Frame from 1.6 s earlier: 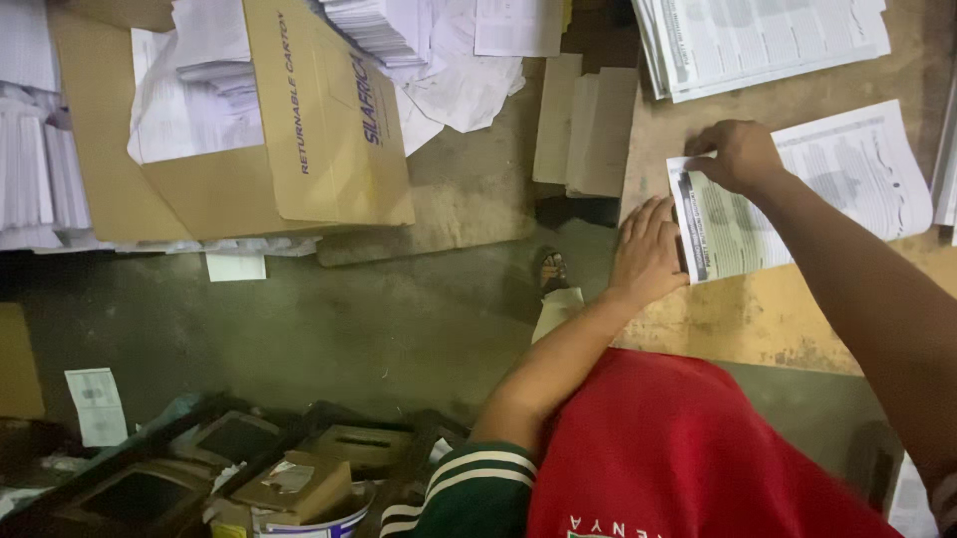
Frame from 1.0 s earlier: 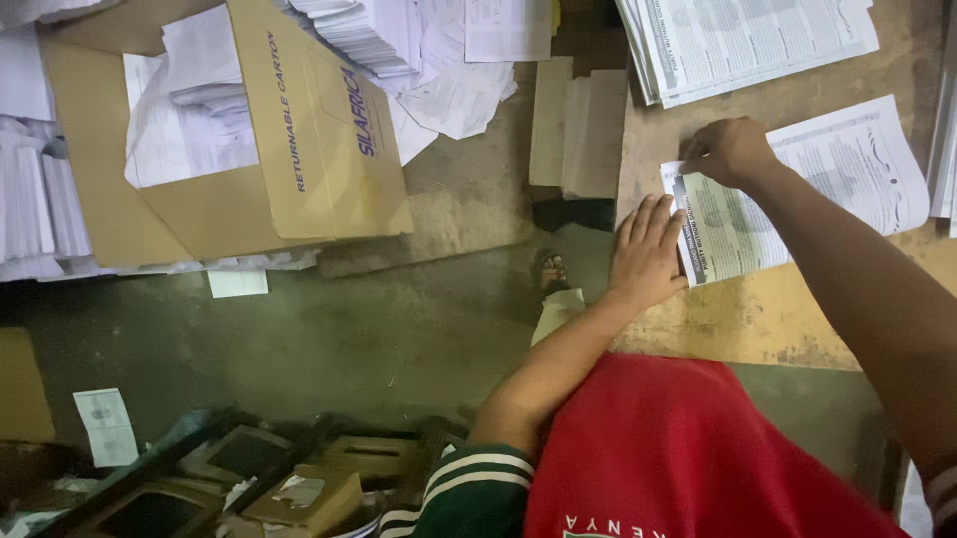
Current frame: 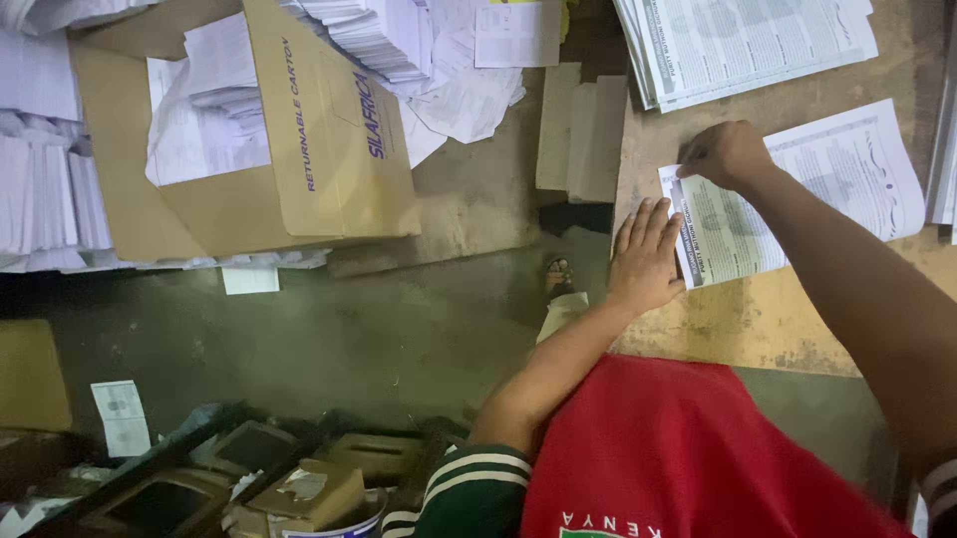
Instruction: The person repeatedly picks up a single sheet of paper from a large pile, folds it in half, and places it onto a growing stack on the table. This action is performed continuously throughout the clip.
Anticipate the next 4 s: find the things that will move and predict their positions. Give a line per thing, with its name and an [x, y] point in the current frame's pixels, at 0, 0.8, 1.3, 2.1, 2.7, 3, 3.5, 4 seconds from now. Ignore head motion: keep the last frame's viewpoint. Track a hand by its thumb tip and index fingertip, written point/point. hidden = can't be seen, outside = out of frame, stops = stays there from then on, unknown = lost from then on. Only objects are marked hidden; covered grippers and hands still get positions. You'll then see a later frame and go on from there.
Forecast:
printed paper sheet: [797, 190] [790, 200] [804, 196] [779, 197] outside outside [757, 42] [757, 42]
printed paper sheet: hidden outside outside outside outside outside [786, 261] [753, 211]
left hand: [679, 285]/[678, 215] [678, 281]/[677, 214] [691, 279]/[679, 212] [710, 293]/[729, 225] [770, 138]/[816, 84] [704, 65]/[749, 16] [701, 243]/[696, 206] [689, 298]/[672, 238]
right hand: [683, 162]/[688, 155] [686, 288]/[679, 264] [704, 311]/[698, 288] [935, 232]/outside outside [921, 302]/[923, 256] [748, 406]/[731, 366] [757, 245]/[755, 243]

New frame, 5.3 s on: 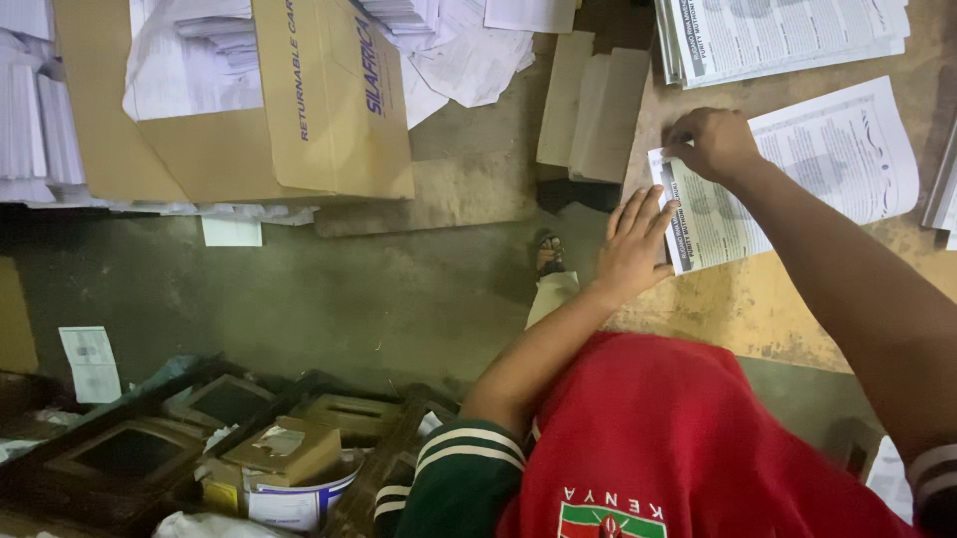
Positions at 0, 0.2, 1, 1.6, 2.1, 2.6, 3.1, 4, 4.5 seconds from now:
printed paper sheet: [790, 172] [789, 170] [793, 172] [804, 180] [799, 183] [845, 160] outside [807, 23] [807, 23]
printed paper sheet: outside outside outside outside outside outside [861, 249] [790, 196] [830, 166]
left hand: [670, 269]/[676, 200] [669, 269]/[675, 201] [665, 272]/[673, 200] [672, 260]/[675, 199] [711, 279]/[731, 206] [737, 215]/[761, 184] [743, 30]/outside [707, 269]/[697, 211] [704, 262]/[695, 200]
right hand: [665, 146]/[671, 142] [667, 146]/[671, 142] [680, 280]/[676, 255] [782, 270]/[783, 245] [921, 227]/[943, 224] outside [789, 370]/[783, 335] [786, 200]/[783, 198] [702, 143]/[712, 138]

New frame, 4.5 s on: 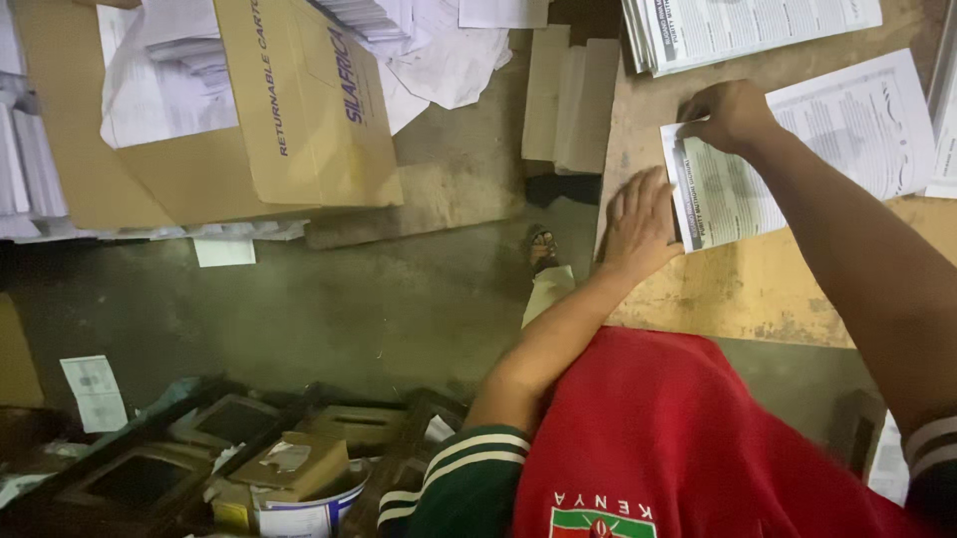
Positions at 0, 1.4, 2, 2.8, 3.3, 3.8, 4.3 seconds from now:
printed paper sheet: [803, 146] [797, 148] [794, 158] [777, 158] [801, 138] outside [757, 3]
printed paper sheet: [947, 127] [947, 127] [947, 127] [947, 127] outside outside [773, 225]
left hand: [685, 251]/[671, 190] [678, 249]/[682, 185] [691, 242]/[687, 180] [708, 254]/[729, 186] [750, 189]/[753, 178] [728, 6]/outside [696, 208]/[694, 169]
right hand: [676, 132]/[685, 127] [693, 167]/[694, 158] [695, 279]/[690, 257] [922, 194]/[927, 203] [896, 171]/[926, 166] [895, 261]/[904, 227] [736, 362]/[716, 336]

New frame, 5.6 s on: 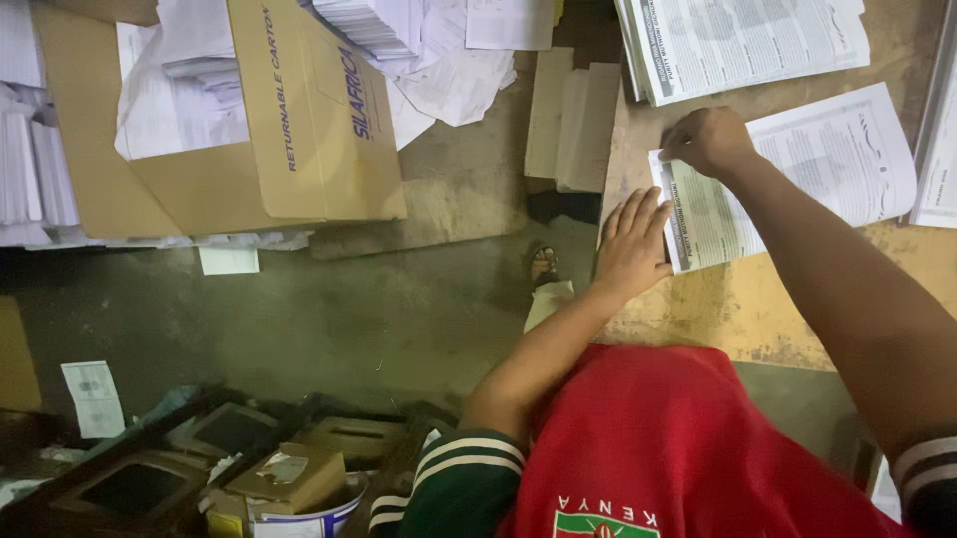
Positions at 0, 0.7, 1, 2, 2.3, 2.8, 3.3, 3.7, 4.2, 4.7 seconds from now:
printed paper sheet: [788, 175] [792, 174] [791, 174] [815, 182] [802, 192] [786, 187] [853, 145] outside [747, 50] [747, 50]
printed paper sheet: [942, 157] [942, 157] [942, 157] [942, 157] [942, 157] [942, 157] outside outside outside [772, 236]
left hand: [667, 269]/[669, 203] [667, 271]/[668, 203] [671, 268]/[668, 201] [679, 263]/[668, 201] [668, 264]/[660, 201] [701, 277]/[721, 214] [734, 202]/[743, 179] [722, 34]/outside [735, 107]/[751, 52] [700, 232]/[684, 185]
right hand: [666, 144]/[669, 141] [663, 158]/[670, 144] [680, 235]/[677, 217] [698, 291]/[688, 273] [840, 260]/[839, 241] [918, 216]/[944, 215] [875, 206]/[919, 202] [884, 224]/[917, 201] [936, 211]/[940, 190] [745, 381]/[735, 362]

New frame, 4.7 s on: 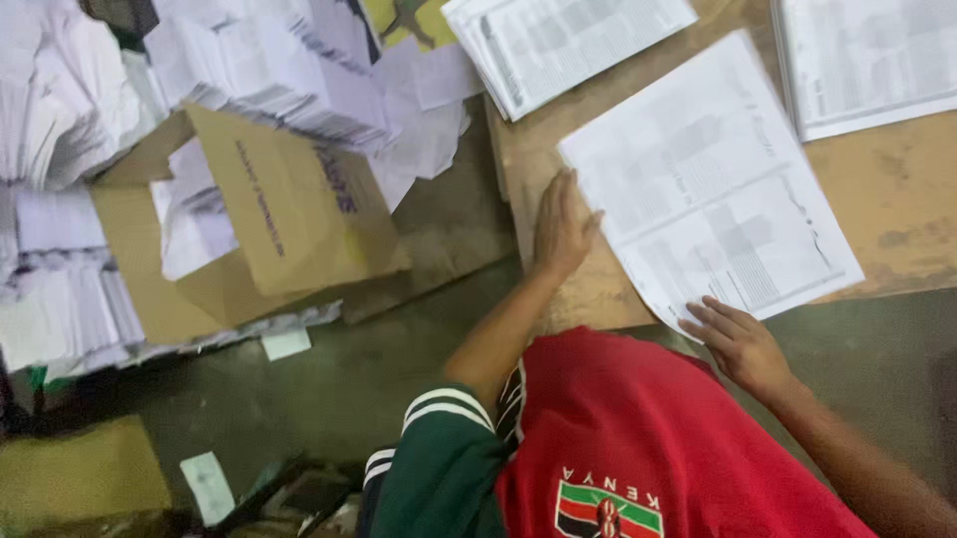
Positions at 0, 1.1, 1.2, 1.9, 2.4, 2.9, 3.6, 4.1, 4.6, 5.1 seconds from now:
printed paper sheet: [706, 191] [673, 136] [672, 135] [660, 142] [654, 143] [645, 143] [640, 148] [631, 161] [637, 160] outside
printed paper sheet: [875, 57] [875, 57] [875, 57] [875, 57] [875, 57] [875, 57] [875, 57] [875, 57] outside outside
left hand: [600, 210]/[571, 174] [593, 261]/[555, 214] [593, 261]/[550, 205] [588, 263]/[561, 209] [586, 262]/[558, 208] [581, 261]/[562, 218] [589, 254]/[564, 208] [586, 251]/[578, 202] [611, 238]/[608, 195] [541, 74]/[555, 11]
right hand: [702, 338]/[683, 322] [541, 165]/[547, 158] [543, 167]/[549, 159] [543, 167]/[545, 161] [538, 167]/[543, 160] [576, 206]/[576, 198] [623, 270]/[614, 250] [752, 177]/[749, 162] [787, 127]/[826, 112] [830, 130]/[830, 109]

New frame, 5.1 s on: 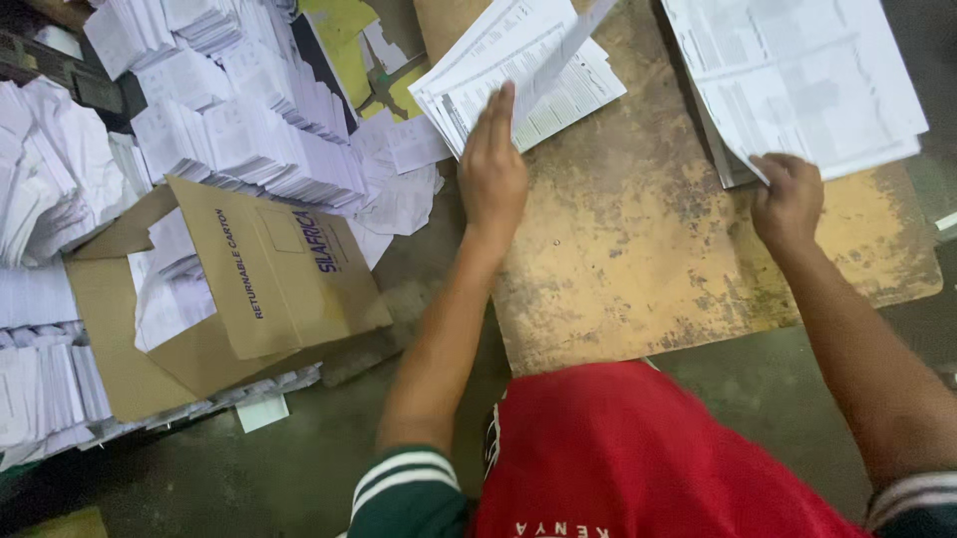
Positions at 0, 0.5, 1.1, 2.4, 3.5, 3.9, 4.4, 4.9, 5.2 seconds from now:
printed paper sheet: [531, 63] [518, 110] stops
printed paper sheet: [792, 63] [660, 239] [601, 214] [608, 182] [601, 194] [604, 195] [601, 201] [602, 197] [590, 124]
printed paper sheet: hidden [775, 114] [775, 114] [775, 114] [775, 114] [775, 114] [775, 114] [800, 68] [799, 68]
left hand: [499, 142]/[506, 92] [536, 188]/[527, 162] [578, 305]/[531, 246] [570, 297]/[525, 245] [551, 288]/[527, 244] [566, 288]/[528, 243] [562, 288]/[532, 238] [595, 272]/[586, 228] [552, 208]/[552, 195]
right hand: [754, 176]/[751, 159] [690, 368]/[654, 350] [583, 233]/[603, 234] [518, 210]/[522, 205] [578, 315]/[564, 296] [576, 318]/[567, 295] [706, 206]/[709, 190] [718, 173]/[750, 158] [741, 166]/[744, 149]

